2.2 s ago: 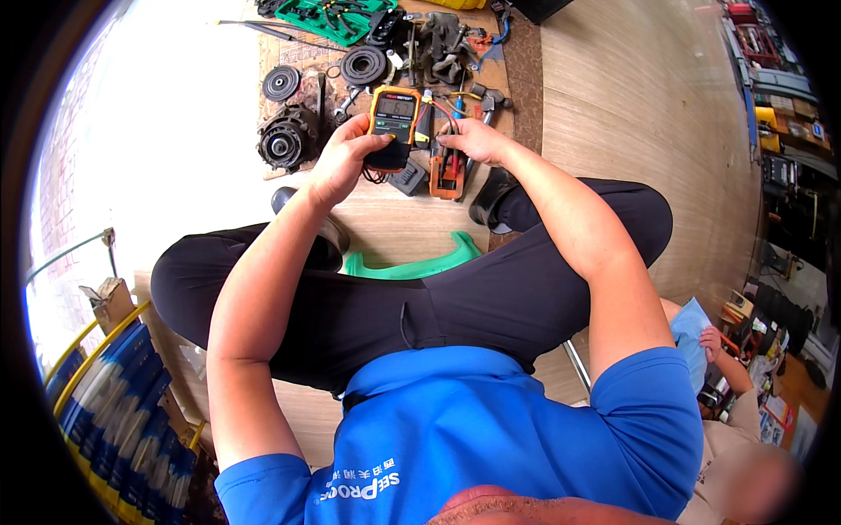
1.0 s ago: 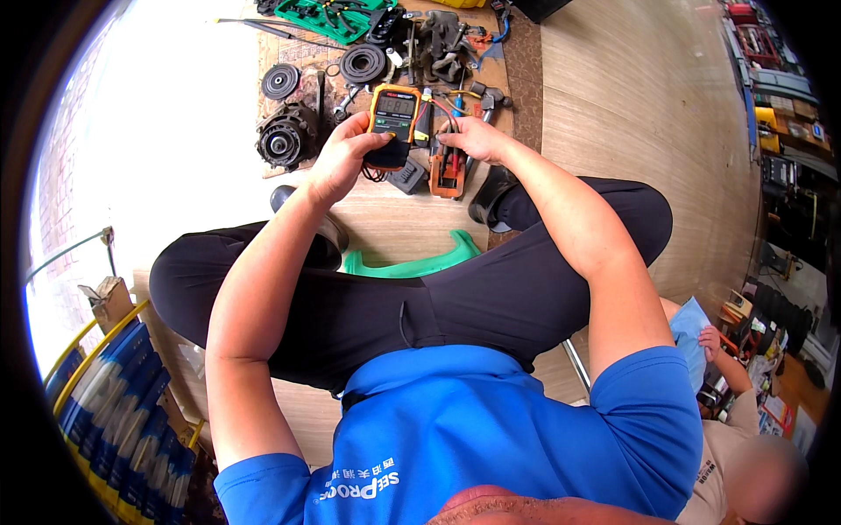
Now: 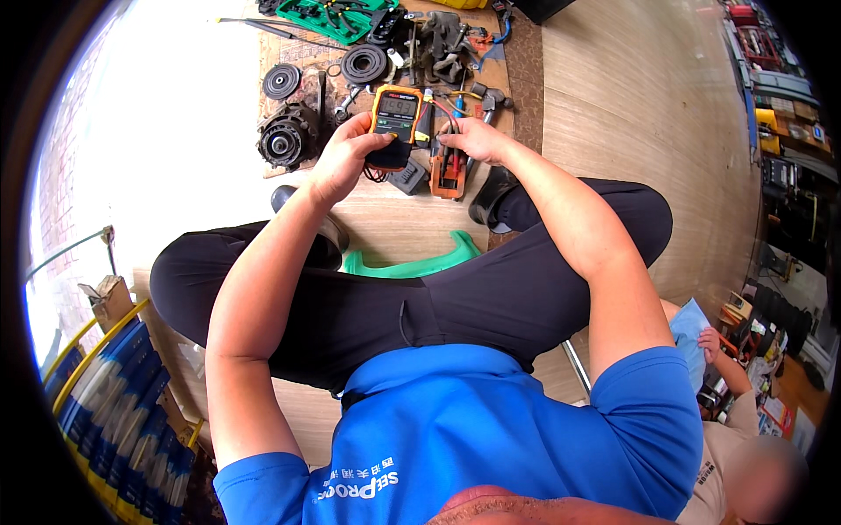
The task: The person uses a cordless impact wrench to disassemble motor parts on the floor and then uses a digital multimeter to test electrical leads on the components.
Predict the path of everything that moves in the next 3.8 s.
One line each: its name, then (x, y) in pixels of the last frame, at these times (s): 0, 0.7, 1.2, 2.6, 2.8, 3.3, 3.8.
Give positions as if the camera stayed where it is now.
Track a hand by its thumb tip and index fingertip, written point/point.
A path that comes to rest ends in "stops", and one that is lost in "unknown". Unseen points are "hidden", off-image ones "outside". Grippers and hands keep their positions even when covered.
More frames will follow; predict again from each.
left hand: (388, 135)/(397, 123) (391, 133)/(400, 122) (405, 135)/(408, 121) (391, 136)/(398, 122) stops

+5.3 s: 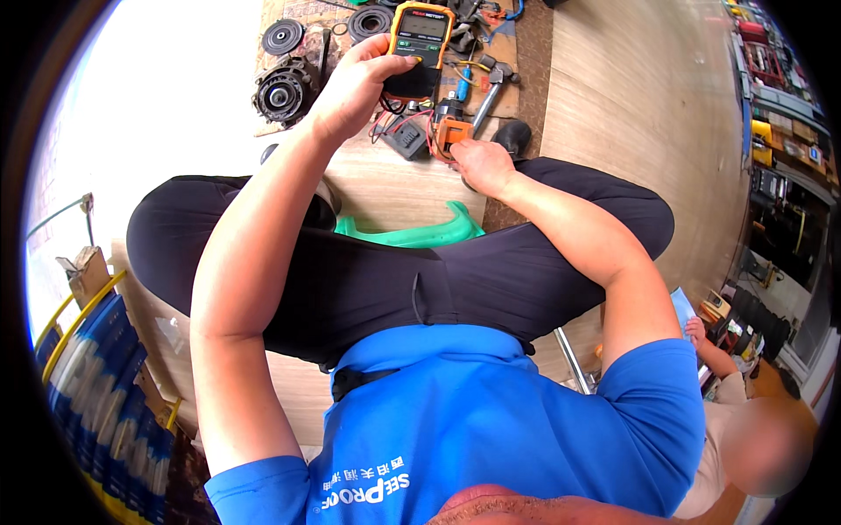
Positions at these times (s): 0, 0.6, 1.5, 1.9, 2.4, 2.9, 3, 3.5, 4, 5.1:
orange and black digital multimeter: (418, 49) (418, 54) (413, 47) (388, 39) (389, 32) (399, 37) (398, 39) (404, 41) stops
red and black test probes with leads: (447, 156) (449, 148) (454, 110) (464, 79) (455, 113) (452, 134) (452, 134) (447, 138) (446, 140) (447, 158)
orange cordless impact wrench: (452, 133) (450, 136) (449, 117) (452, 102) (450, 124) (450, 137) stops
left hand: (411, 58)/(423, 50) (411, 60)/(422, 54) (407, 51)/(419, 36) (385, 38)/(397, 16) (380, 36)/(391, 25) (393, 39)/(401, 32) (391, 41)/(400, 34) (397, 45)/(407, 38) (401, 48)/(411, 40) (404, 45)/(415, 39)
right hand: (455, 164)/(459, 158) (462, 164)/(462, 152) (464, 126)/(457, 109) (471, 97)/(465, 78) (458, 140)/(451, 109) (457, 155)/(457, 142) (459, 152)/(458, 142) (458, 154)/(464, 145) (452, 158)/(462, 149) (458, 162)/(461, 158)

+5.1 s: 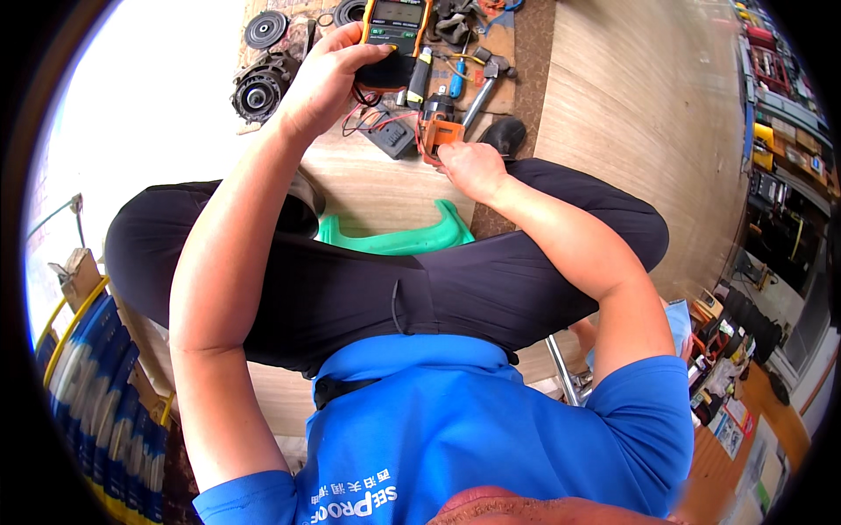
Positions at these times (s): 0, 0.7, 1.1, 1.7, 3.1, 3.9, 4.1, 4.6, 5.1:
orange and black digital multimeter: (392, 38) (391, 36) (393, 37) (394, 38) (396, 39) (387, 33) (389, 33) (344, 5) hidden
red and black test probes with leads: (435, 159) (458, 120) (434, 154) (436, 150) (433, 157) (441, 118) (450, 107) (455, 88) (422, 72)
left hand: (384, 43)/(398, 35) (381, 46)/(397, 33) (385, 46)/(401, 33) (386, 47)/(401, 35) (387, 48)/(404, 36) (381, 42)/(396, 31) (379, 42)/(395, 29) outside unknown
right hand: (446, 164)/(450, 159) (460, 135)/(464, 129) (447, 167)/(451, 159) (446, 165)/(451, 154) (446, 167)/(450, 160) (445, 130)/(451, 130) (449, 114)/(454, 117) (444, 99)/(451, 95) (407, 78)/(409, 81)

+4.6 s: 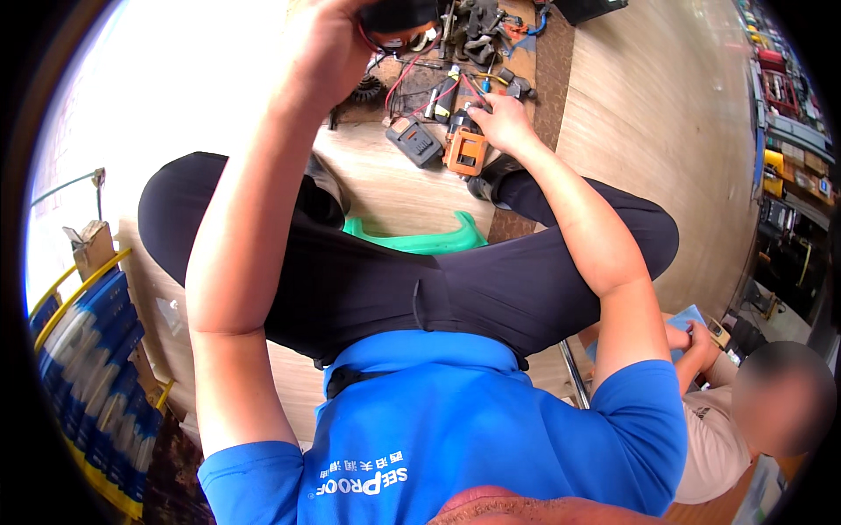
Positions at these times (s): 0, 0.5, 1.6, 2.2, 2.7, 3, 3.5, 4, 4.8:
orange and black digital multimeter: (398, 14) hidden (245, 14) (256, 12) (276, 2) outside outside outside (316, 23)
red and black test probes with leads: (481, 102) (452, 86) (464, 97) (457, 127) (496, 121) (549, 106) (564, 87) (547, 71) (502, 86)
orange cordless impact wrench: (465, 147) (465, 147) (465, 147) (464, 149) (480, 143) (530, 130) (558, 110) (547, 96) (564, 104)
right hand: (471, 112)/(477, 109) (438, 90)/(439, 93) (459, 108)/(478, 103) (454, 142)/(483, 137) (486, 130)/(508, 139) (539, 114)/(557, 130) (560, 94)/(574, 104) (543, 78)/(557, 81) (501, 77)/(496, 94)

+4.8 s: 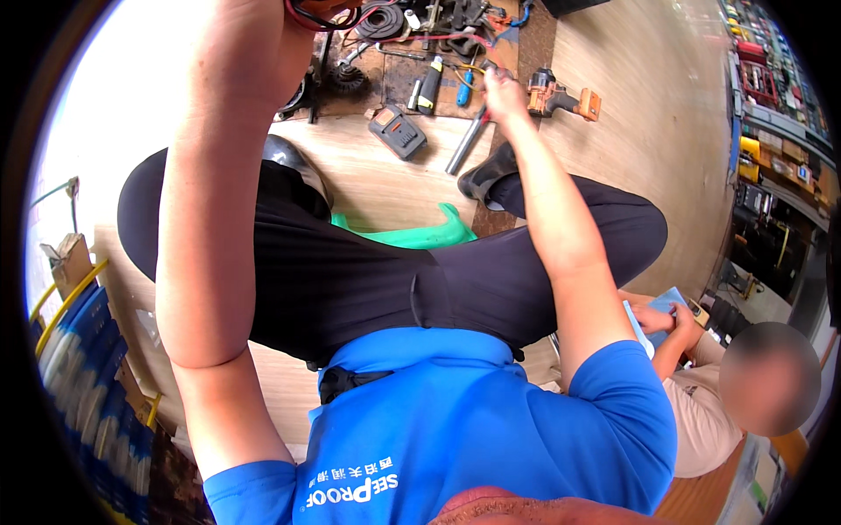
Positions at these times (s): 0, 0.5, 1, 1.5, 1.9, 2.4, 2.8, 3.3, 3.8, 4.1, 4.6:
orange and black digital multimeter: (326, 5) (340, 6) (350, 12) (339, 15) (346, 11) (346, 12) (350, 10) (351, 8) (358, 7) (357, 2) (364, 3)
red and black test probes with leads: (490, 79) (457, 110) (439, 117) (408, 131) (410, 131) (434, 114) (413, 138) (427, 125) (425, 129) (418, 123) (410, 139)
dark gray battery pack: (397, 133) (397, 133) (397, 133) (397, 133) (397, 133) (397, 133) (397, 133) (413, 144) (408, 148) (402, 134) (401, 136)
right hand: (489, 70)/(483, 87) (446, 99)/(443, 108) (428, 126)/(434, 126) (400, 149)/(421, 136) (409, 142)/(426, 131) (427, 121)/(440, 116) (410, 157)/(433, 120) (414, 143)/(430, 131) (417, 150)/(424, 134) (410, 147)/(431, 122) (407, 164)/(426, 126)

